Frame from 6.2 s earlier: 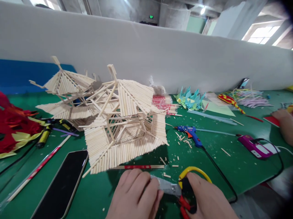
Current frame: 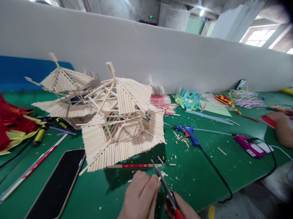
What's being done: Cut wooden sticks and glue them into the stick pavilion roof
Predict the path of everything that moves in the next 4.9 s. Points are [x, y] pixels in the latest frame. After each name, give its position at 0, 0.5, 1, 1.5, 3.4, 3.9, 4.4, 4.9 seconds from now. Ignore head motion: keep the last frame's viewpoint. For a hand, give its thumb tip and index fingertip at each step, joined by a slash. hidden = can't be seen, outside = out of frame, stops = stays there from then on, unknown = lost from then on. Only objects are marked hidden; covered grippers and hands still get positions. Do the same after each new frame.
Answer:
scissors with red and yellow handles: hidden [173, 200] [177, 200] [178, 203] hidden [183, 160] stops
short wooden stick: [161, 176] [162, 176] [163, 177] [164, 178] [147, 187] [152, 178] [155, 175] [153, 173]
left hand: [156, 186]/[161, 183] [156, 187]/[162, 182] [161, 180]/[163, 196] [162, 181]/[159, 203] [150, 187]/[153, 201] [155, 180]/[159, 181] [151, 175]/[156, 178] [153, 170]/[152, 179]

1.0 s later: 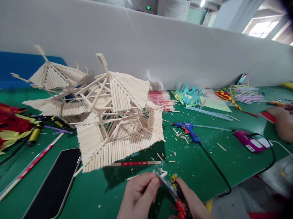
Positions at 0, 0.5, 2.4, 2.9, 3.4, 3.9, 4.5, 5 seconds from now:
scissors with red and yellow handles: [177, 198] [177, 200] hidden [182, 158] [182, 159] [182, 157] stops
short wooden stick: [162, 176] [163, 177] [146, 185] [151, 177] [154, 174] [152, 171] [150, 166] [149, 167]
left hand: [160, 179]/[162, 195] [161, 180]/[158, 203] [149, 185]/[152, 199] [154, 179]/[157, 180] [149, 175]/[155, 177] [152, 169]/[151, 178] [150, 166]/[150, 171] [148, 167]/[149, 170]
right hand: [177, 174]/[168, 193] [174, 179]/[172, 199] unknown

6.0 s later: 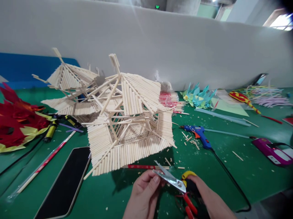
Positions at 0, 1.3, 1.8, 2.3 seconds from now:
scissors with red and yellow handles: [184, 188] [200, 166] [198, 166] [198, 166]
short wooden stick: [158, 173] [182, 188] [189, 199] [164, 180]
left hand: [162, 177]/[161, 175] [185, 189]/[186, 196] [192, 200]/[190, 207] [163, 182]/[166, 191]
right hand: [187, 209]/[182, 180] [210, 183]/[207, 167] unknown

